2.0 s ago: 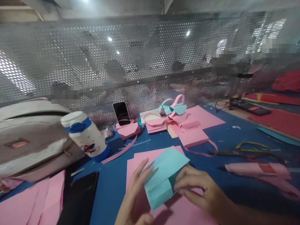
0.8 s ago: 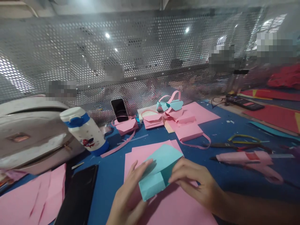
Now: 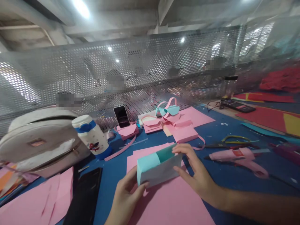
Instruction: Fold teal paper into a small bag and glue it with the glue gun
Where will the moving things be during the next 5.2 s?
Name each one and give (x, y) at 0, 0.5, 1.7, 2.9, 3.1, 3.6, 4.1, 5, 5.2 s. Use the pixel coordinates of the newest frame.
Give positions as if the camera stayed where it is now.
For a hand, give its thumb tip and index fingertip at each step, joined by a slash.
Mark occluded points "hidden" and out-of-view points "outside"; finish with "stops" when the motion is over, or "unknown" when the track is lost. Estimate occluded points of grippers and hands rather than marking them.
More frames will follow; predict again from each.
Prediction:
teal folded paper bag: (159, 167) (163, 180) (163, 177) (165, 186) (166, 187) (165, 186) (162, 179) stops
left hand: (148, 178)/(148, 164) (152, 187)/(155, 170) (158, 198)/(157, 172) (159, 198)/(158, 175) (157, 198)/(157, 175) (157, 199)/(157, 175) (155, 194)/(154, 171) (152, 194)/(154, 173) (152, 193)/(153, 173)
right hand: (177, 165)/(174, 155) (173, 192)/(167, 176) (171, 178)/(165, 177) (166, 204)/(159, 181) (166, 204)/(160, 182) (166, 201)/(159, 182) (167, 186)/(164, 173) (171, 176)/(170, 174) (171, 176)/(170, 174)

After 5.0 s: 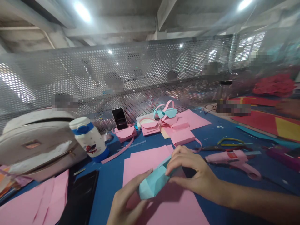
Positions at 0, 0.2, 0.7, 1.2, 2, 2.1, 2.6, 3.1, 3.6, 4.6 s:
right hand: (167, 178)/(166, 175) (167, 177)/(166, 176) (168, 180)/(167, 177) (168, 182)/(170, 176) (170, 177)/(169, 180) (171, 176)/(169, 177) (169, 178)/(168, 176) (169, 174)/(170, 178) (170, 172)/(171, 174) (169, 175)/(169, 179)

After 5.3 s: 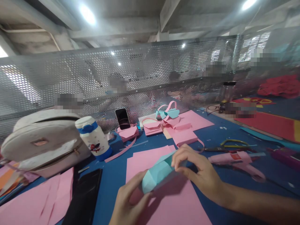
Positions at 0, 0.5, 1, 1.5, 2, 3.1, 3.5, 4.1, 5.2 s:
left hand: (153, 190)/(153, 172) (149, 184)/(150, 168) (150, 183)/(150, 169) (150, 183)/(150, 168) (150, 183)/(152, 168) (150, 183)/(151, 169) (152, 187)/(153, 170) (154, 189)/(155, 172) (153, 190)/(155, 172)
right hand: (178, 168)/(177, 171) (177, 170)/(178, 175) (176, 171)/(177, 173) (175, 179)/(170, 180) (174, 184)/(175, 184) (170, 181)/(171, 182) (174, 171)/(172, 170) (171, 174)/(170, 172) (186, 162)/(185, 175)

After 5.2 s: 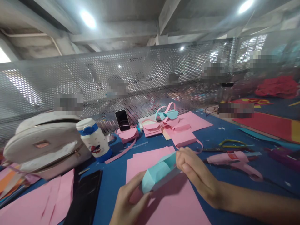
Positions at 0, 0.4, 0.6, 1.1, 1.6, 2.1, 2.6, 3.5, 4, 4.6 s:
right hand: (184, 161)/(183, 174) (175, 179)/(176, 182) (172, 185)/(180, 185) (176, 175)/(169, 178) (171, 184)/(179, 183) (173, 173)/(176, 178) (170, 177)/(184, 179) (176, 171)/(172, 174) (172, 170)/(176, 172) (170, 167)/(175, 172)

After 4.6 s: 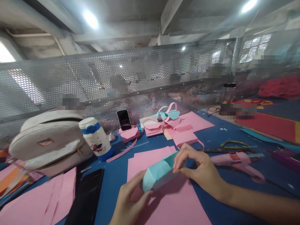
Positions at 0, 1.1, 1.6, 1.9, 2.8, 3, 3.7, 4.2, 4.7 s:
right hand: (172, 167)/(177, 172) (172, 167)/(171, 169) (173, 170)/(170, 171) (173, 170)/(173, 173) (173, 169)/(176, 174) (174, 167)/(176, 172) (173, 179)/(180, 181) (173, 182)/(180, 183) (186, 171)/(189, 184)

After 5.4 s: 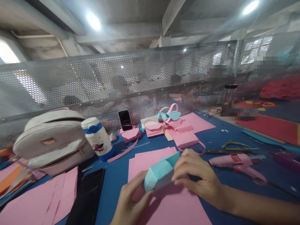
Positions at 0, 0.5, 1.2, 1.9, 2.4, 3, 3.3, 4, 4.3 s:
teal folded paper bag: (163, 173) (163, 172) (163, 172) (163, 172) (162, 175) (161, 176) (161, 177) stops
left hand: (155, 189)/(156, 174) (154, 189)/(156, 174) (154, 189)/(155, 172) (154, 189)/(155, 173) (154, 189)/(157, 174) (155, 189)/(157, 174) (155, 190)/(158, 178) (155, 191)/(158, 183) (154, 189)/(159, 179)
right hand: (176, 183)/(174, 183) (176, 184)/(172, 185) (179, 183)/(185, 193) (185, 175)/(187, 184) (164, 180)/(159, 177) (156, 178)/(157, 180) (155, 180)/(157, 185) (157, 181)/(159, 184) (158, 179)/(159, 182)

